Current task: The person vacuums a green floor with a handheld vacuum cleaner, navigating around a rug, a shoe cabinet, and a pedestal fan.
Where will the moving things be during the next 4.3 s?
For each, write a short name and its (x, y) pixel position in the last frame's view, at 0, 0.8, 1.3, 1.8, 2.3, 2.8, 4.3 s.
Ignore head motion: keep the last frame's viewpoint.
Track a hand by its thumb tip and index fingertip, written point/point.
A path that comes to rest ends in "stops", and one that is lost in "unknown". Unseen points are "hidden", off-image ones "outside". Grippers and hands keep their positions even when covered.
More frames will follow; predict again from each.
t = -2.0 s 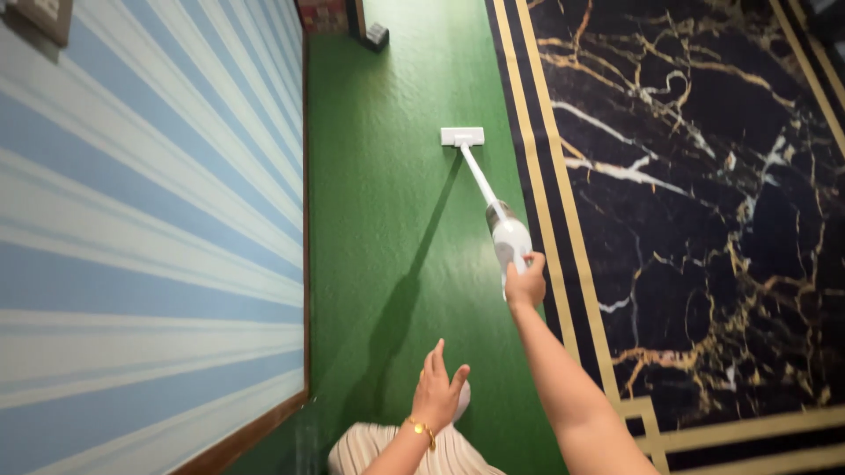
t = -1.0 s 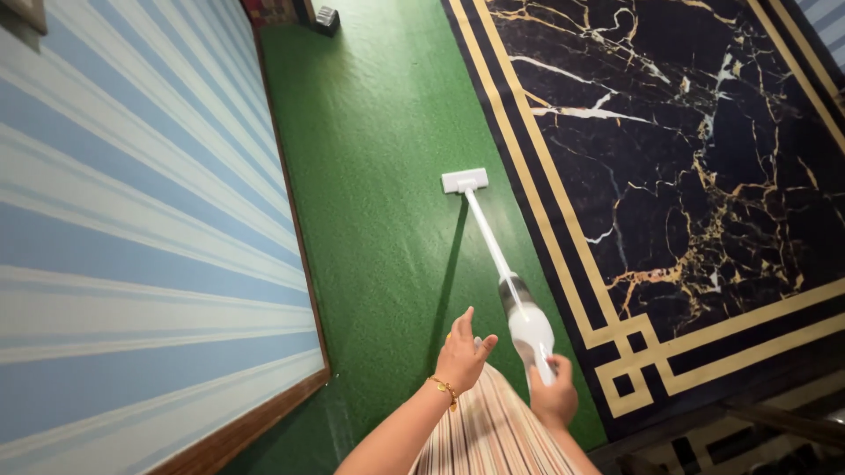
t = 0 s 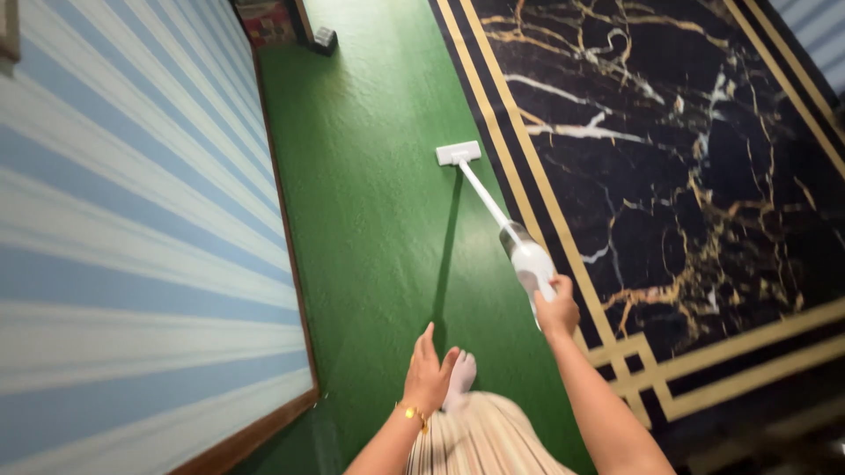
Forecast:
white stick vacuum cleaner: (514, 236) (506, 320) (485, 279) (436, 438) (386, 339) (396, 387) (462, 418)
left hand: (456, 352)/(428, 326) (476, 395)/(444, 359) (487, 375)/(450, 344) (472, 474)/(443, 430) (421, 421)/(391, 382) (444, 442)/(405, 409) (444, 442)/(423, 418)
right hand: (536, 292)/(554, 281) (523, 395)/(545, 367) (513, 348)/(524, 309) outside (413, 403)/(428, 366) (427, 473)/(444, 423) outside/(511, 468)

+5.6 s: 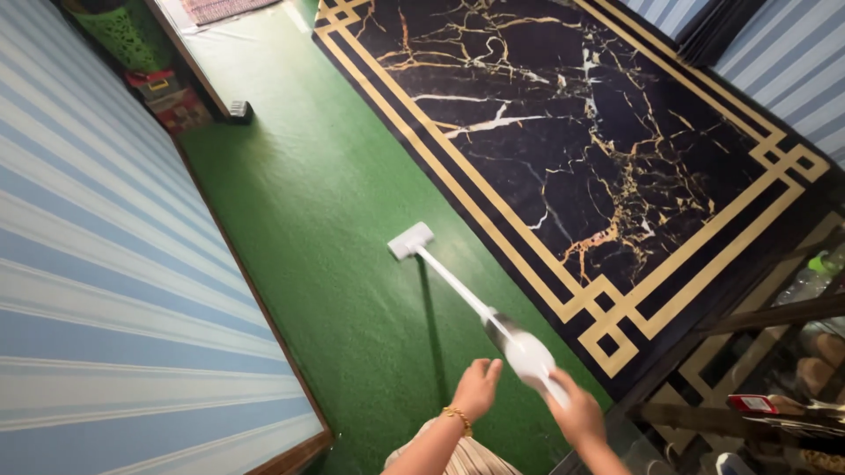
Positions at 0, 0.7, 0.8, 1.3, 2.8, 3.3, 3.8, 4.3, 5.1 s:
white stick vacuum cleaner: (499, 327) (454, 253) (446, 236) (476, 325) (468, 370) (431, 417) (436, 355) outside (411, 450)
left hand: (494, 361)/(482, 360) (465, 354)/(458, 359) (459, 352)/(455, 357) (459, 390)/(459, 391) (454, 428)/(448, 427) outside outside outside outside
right hand: (547, 394)/(549, 371) (477, 303)/(483, 285) (470, 282)/(474, 265) (507, 393)/(516, 368) (484, 462)/(499, 452) outside (434, 416)/(453, 420) outside outside

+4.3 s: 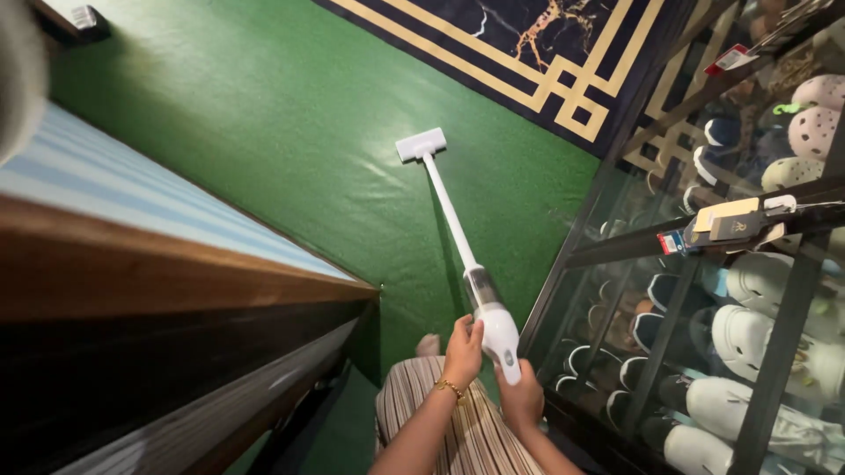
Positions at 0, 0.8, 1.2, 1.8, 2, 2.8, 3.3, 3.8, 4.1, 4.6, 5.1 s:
white stick vacuum cleaner: (481, 285) (460, 201) (497, 365) (487, 251) (493, 242) outside outside outside outside outside outside
left hand: (479, 322)/(470, 315) (446, 338)/(437, 326) (483, 395)/(466, 370) (462, 377)/(446, 350) (464, 387)/(446, 360) outside outside outside outside outside outside
right hand: (496, 362)/(509, 362) (473, 257)/(490, 261) (502, 461)/(520, 454) (487, 311)/(513, 301) (495, 298)/(514, 282) outside outside outside outside outside outside

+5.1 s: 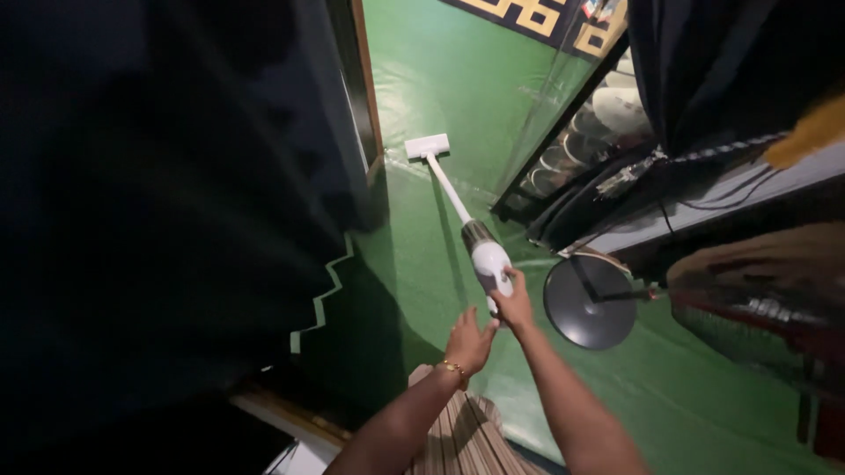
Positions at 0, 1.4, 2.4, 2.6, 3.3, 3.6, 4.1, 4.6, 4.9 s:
white stick vacuum cleaner: (477, 236) (466, 317) (498, 393) (515, 402) outside outside outside outside outside
left hand: (497, 323)/(475, 307) (508, 445)/(478, 416) outside/(496, 467) outside outside outside outside outside outside
right hand: (493, 293)/(508, 270) (494, 374)/(505, 344) (511, 459)/(530, 434) (528, 469)/(545, 440) outside outside outside outside outside

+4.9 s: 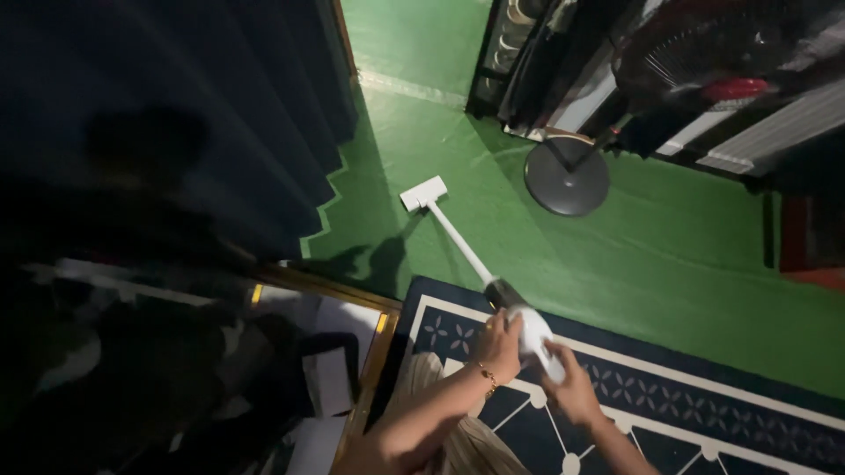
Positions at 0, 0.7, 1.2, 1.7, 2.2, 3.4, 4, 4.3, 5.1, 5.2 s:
white stick vacuum cleaner: (502, 296) (473, 279) (502, 344) (405, 248) (487, 328) (471, 312) (491, 308) (416, 285) (550, 330) (541, 327)
left hand: (513, 352)/(518, 313) (495, 336)/(491, 299) (537, 389)/(547, 355) (438, 284)/(441, 255) (540, 385)/(552, 346) (531, 358)/(536, 318) (559, 351)/(558, 317) (469, 321)/(471, 290) (620, 386)/(631, 348) (608, 380)/(618, 343)
right hand: (539, 373)/(546, 340) (513, 344)/(522, 303) (574, 431)/(568, 382) (444, 296)/(448, 262) (565, 402)/(557, 352) (557, 370)/(543, 324) (590, 361)/(575, 323) (489, 332)/(477, 294) (655, 398)/(646, 366) (640, 393)/(631, 363)

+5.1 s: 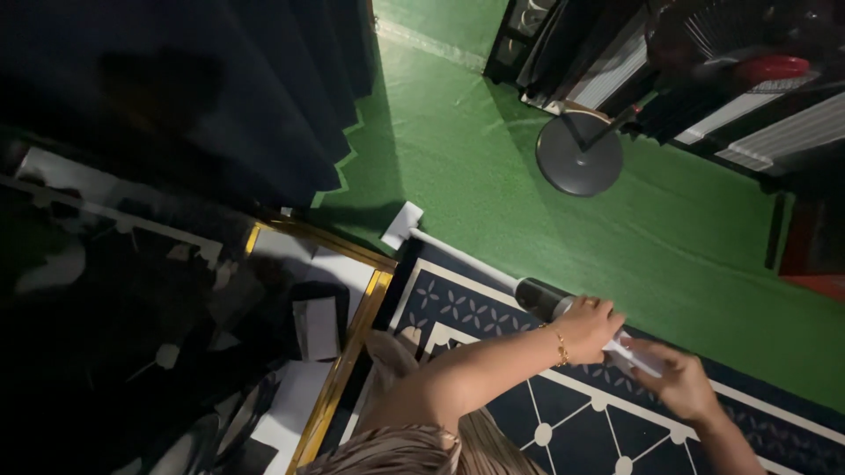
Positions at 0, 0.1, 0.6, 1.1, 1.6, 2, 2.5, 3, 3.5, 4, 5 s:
white stick vacuum cleaner: (537, 298) (529, 294) (435, 229) (499, 261) (512, 273) (423, 179) (472, 212) (517, 282) (433, 159) (466, 186) (424, 111)
left hand: (599, 358)/(615, 322) (588, 351)/(603, 316) (481, 258)/(491, 243) (554, 300)/(563, 287) (568, 321)/(581, 313) (469, 213)/(478, 204) (525, 251)/(537, 243) (557, 341)/(582, 332) (474, 205)/(481, 201) (508, 235)/(515, 232) (456, 157)/(462, 151)
right hand: (632, 373)/(628, 342) (618, 366)/(613, 337) (491, 277)/(492, 254) (569, 322)/(573, 297) (579, 345)/(582, 322) (467, 224)/(476, 212) (533, 270)/(542, 252) (575, 356)/(584, 338) (467, 211)/(480, 202) (505, 245)/(521, 234) (446, 161)/(460, 152)

